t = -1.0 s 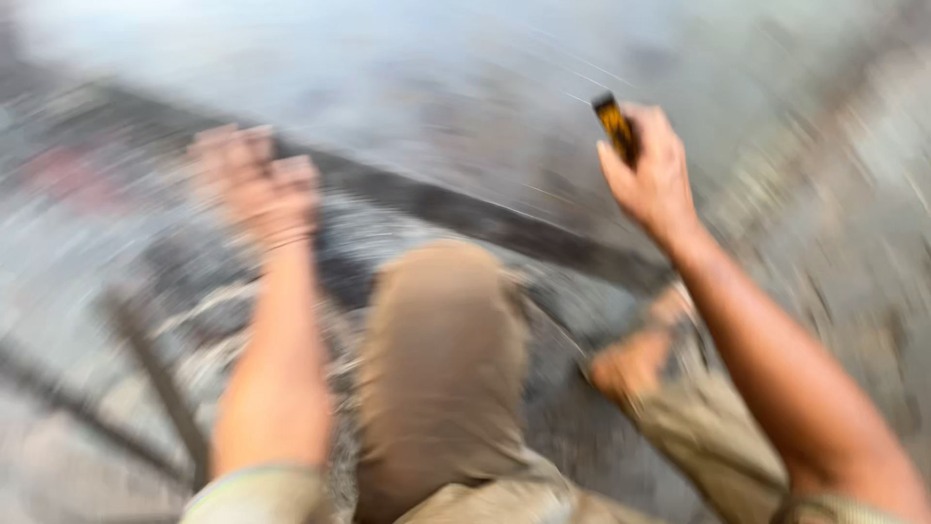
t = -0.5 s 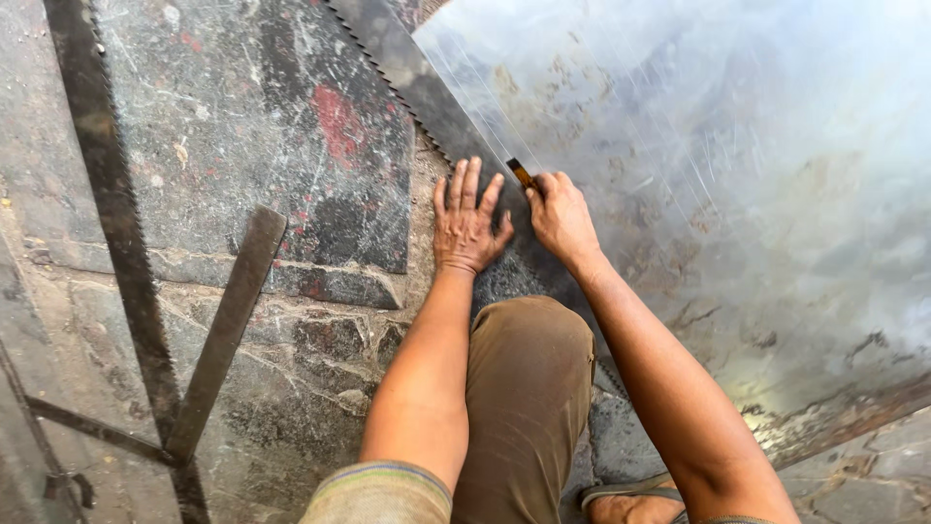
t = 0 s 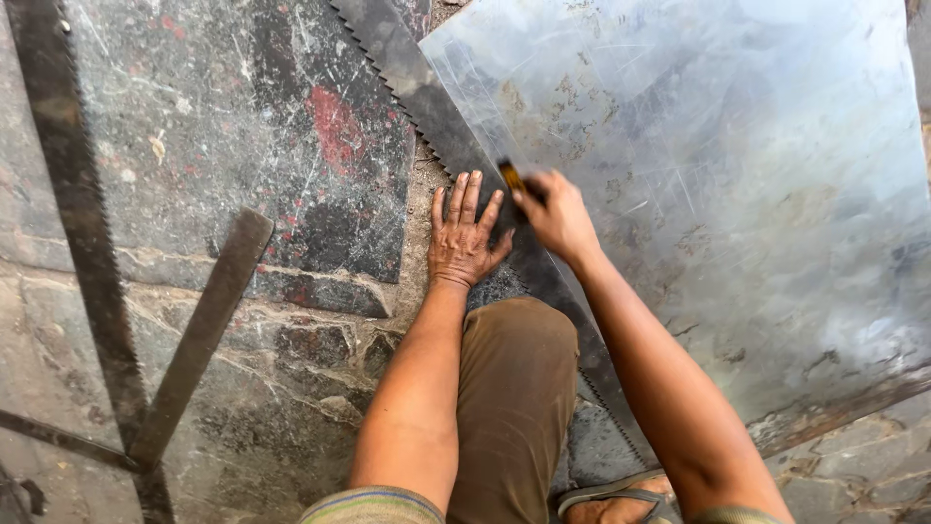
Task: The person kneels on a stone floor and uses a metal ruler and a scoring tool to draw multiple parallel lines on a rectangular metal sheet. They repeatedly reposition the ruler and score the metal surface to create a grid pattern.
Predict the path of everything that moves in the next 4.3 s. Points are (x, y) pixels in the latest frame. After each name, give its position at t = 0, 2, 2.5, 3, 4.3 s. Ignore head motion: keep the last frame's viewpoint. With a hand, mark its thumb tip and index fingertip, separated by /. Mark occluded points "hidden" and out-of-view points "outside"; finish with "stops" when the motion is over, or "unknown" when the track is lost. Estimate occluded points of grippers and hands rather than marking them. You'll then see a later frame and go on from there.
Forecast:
yellow and black scoring tool: (514, 179) hidden (670, 441) hidden outside
long dark saw blade: (498, 218) hidden (535, 309) (447, 350) (408, 300)
L-shaped metal square ruler: (201, 342) (201, 342) (201, 342) (201, 342) (227, 350)
right hand: (517, 192)/(520, 180) outside/(724, 497) (665, 453)/(677, 442) (578, 461)/(587, 451) outside

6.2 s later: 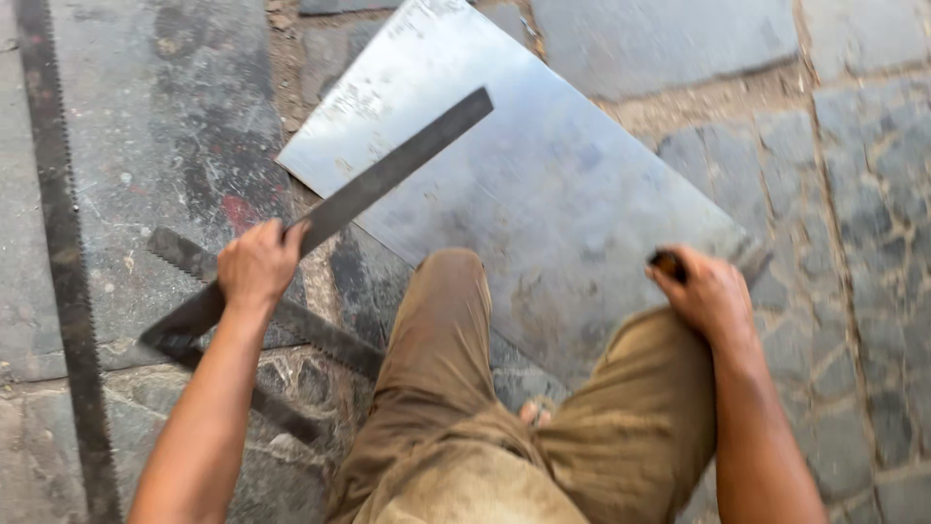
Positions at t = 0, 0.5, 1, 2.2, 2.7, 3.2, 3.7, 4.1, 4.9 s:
yellow and black scoring tool: (668, 263) (576, 192) outside outside outside outside outside outside outside
L-shaped metal square ruler: (323, 221) (356, 33) (346, 26) (348, 61) (346, 70) (344, 75) (343, 56) (342, 33) (343, 41)
left hand: (304, 224)/(284, 244) (354, 89)/(319, 73) (363, 103)/(333, 88) (340, 107)/(310, 126) (341, 117)/(312, 133) (338, 119)/(310, 134) (343, 119)/(309, 133) (344, 120)/(317, 136) (344, 124)/(317, 142)
right hand: (649, 269)/(663, 248) (564, 198)/(570, 181) outside outside outside outside outside outside outside

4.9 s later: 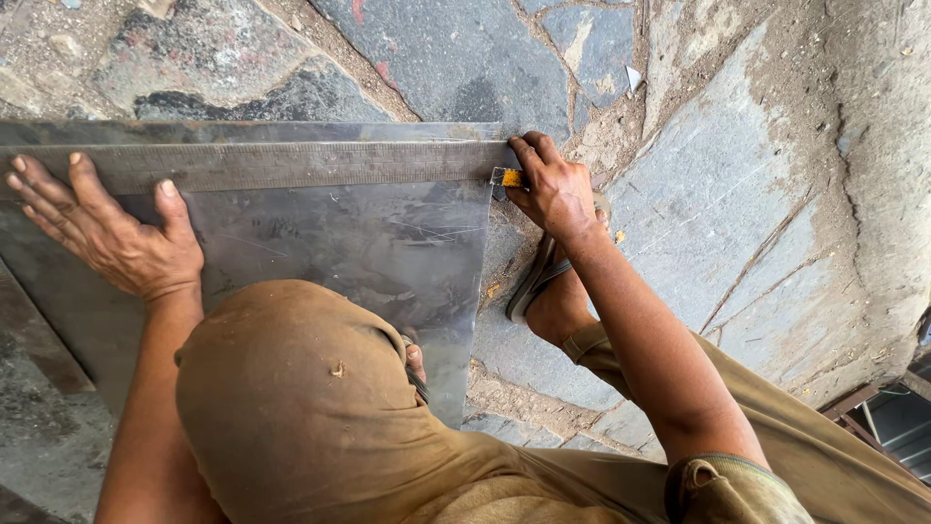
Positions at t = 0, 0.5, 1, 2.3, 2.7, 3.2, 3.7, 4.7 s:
L-shaped metal square ruler: (247, 166) (246, 165) (260, 158) (210, 167) (220, 168) (228, 174) (246, 155) (185, 163)
left hand: (159, 186)/(78, 153) (160, 183)/(53, 156) (160, 194)/(67, 160) (169, 191)/(76, 162) (169, 191)/(75, 164) (176, 195)/(69, 165) (274, 192)/(211, 155) (265, 194)/(220, 150)
right hand: (508, 193)/(514, 136) (512, 170)/(505, 140) (502, 178)/(516, 144) (512, 183)/(508, 138) (509, 179)/(511, 136) (503, 183)/(516, 145) (504, 184)/(511, 147) (265, 157)/(197, 141)

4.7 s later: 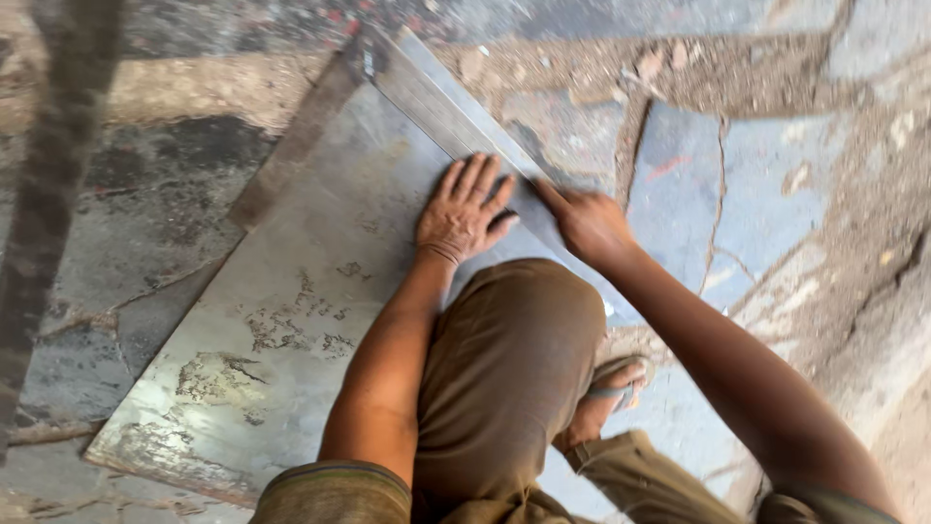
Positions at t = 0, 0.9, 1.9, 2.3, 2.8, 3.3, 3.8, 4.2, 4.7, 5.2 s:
yellow and black scoring tool: hidden (644, 317) (625, 326) (620, 323) (622, 325) (620, 322) (624, 322) (623, 322) (627, 318) (627, 315)
L-shaped metal square ruler: (487, 163) (524, 193) (515, 222) (510, 218) (502, 209) (500, 202) (512, 208) (508, 204) (513, 207) (500, 200)
left hand: (515, 218)/(512, 174) (508, 210)/(497, 157) (482, 218)/(472, 158) (481, 217)/(474, 159) (480, 211)/(473, 155) (484, 207)/(475, 152) stops
right hand: (554, 207)/(531, 170) (630, 328)/(661, 302) (617, 332)/(638, 313) stops

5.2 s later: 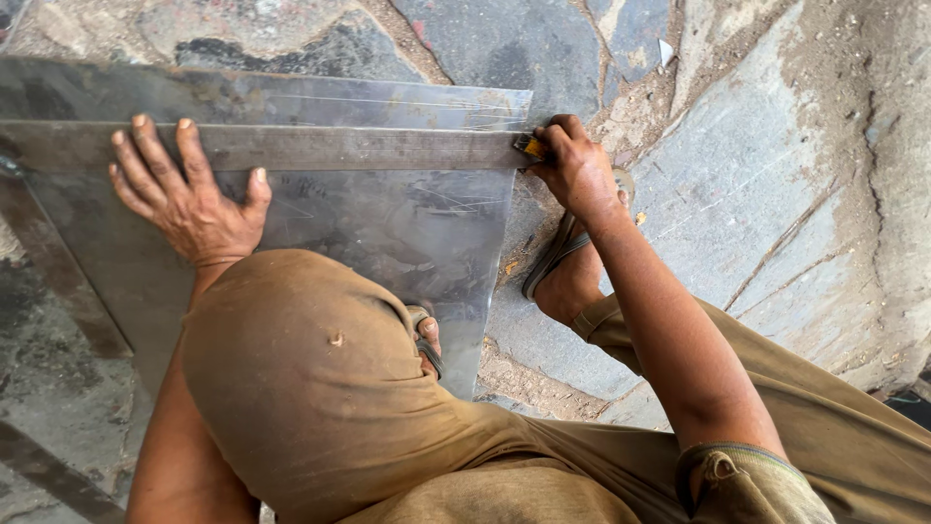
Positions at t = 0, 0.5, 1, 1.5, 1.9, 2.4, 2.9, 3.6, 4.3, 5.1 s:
yellow and black scoring tool: (534, 147) (534, 147) (534, 148) (534, 149) (533, 148) (534, 150) (532, 158) (486, 114) (594, 130) (522, 213)
L-shaped metal square ruler: (262, 147) (280, 146) (273, 146) (282, 145) (292, 150) (260, 143) (254, 145) (262, 147) (262, 145) (299, 236)
left hand: (255, 163)/(189, 122) (258, 166)/(190, 118) (256, 166)/(195, 115) (257, 169)/(188, 118) (285, 184)/(217, 135) (338, 187)/(311, 146) (339, 185)/(315, 146) (339, 190)/(312, 145) (337, 188)/(311, 144) (260, 248)/(229, 221)
right hand: (533, 172)/(543, 134) (530, 170)/(542, 133) (530, 170)/(542, 135) (532, 170)/(543, 133) (534, 172)/(549, 138) (537, 172)/(541, 128) (533, 174)/(541, 127) (483, 129)/(481, 111) (596, 135)/(568, 118) (516, 231)/(537, 200)

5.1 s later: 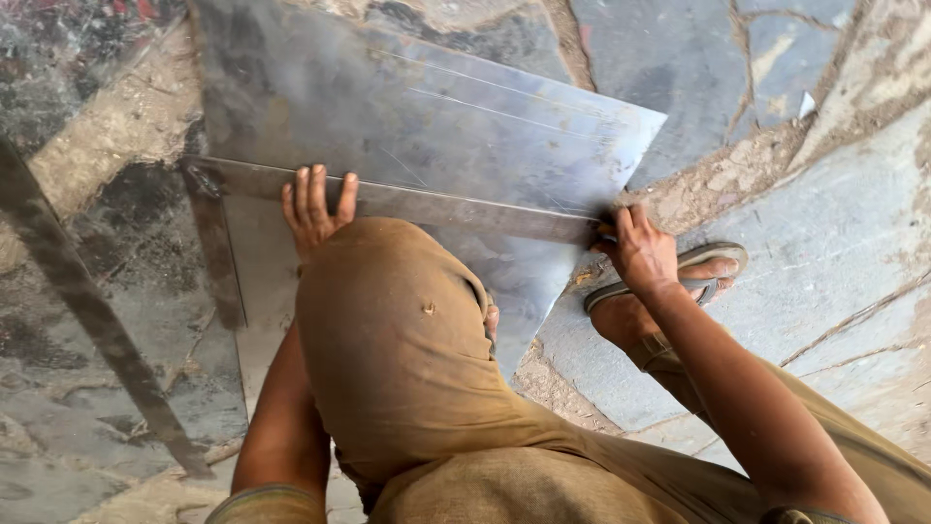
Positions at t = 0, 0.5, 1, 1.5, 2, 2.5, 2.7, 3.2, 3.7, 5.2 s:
yellow and black scoring tool: (607, 231) (604, 228) (608, 254) (608, 251) (606, 254) (603, 249) (606, 248) (598, 247) (598, 244) hidden
L-shaped metal square ruler: (400, 204) (401, 201) (412, 212) (423, 209) (415, 197) (405, 208) (408, 209) (403, 206) (412, 202) (402, 204)
left hand: (365, 207)/(349, 175) (395, 216)/(357, 174) (406, 222)/(370, 178) (403, 219)/(366, 175) unknown
right hand: (596, 247)/(625, 223) (595, 240)/(620, 211) (605, 262)/(626, 233) (602, 263)/(619, 235) (600, 265)/(618, 235) (600, 262)/(615, 230) (600, 261)/(617, 230) (604, 259)/(612, 227) (595, 258)/(611, 227) (622, 247)/(592, 221)

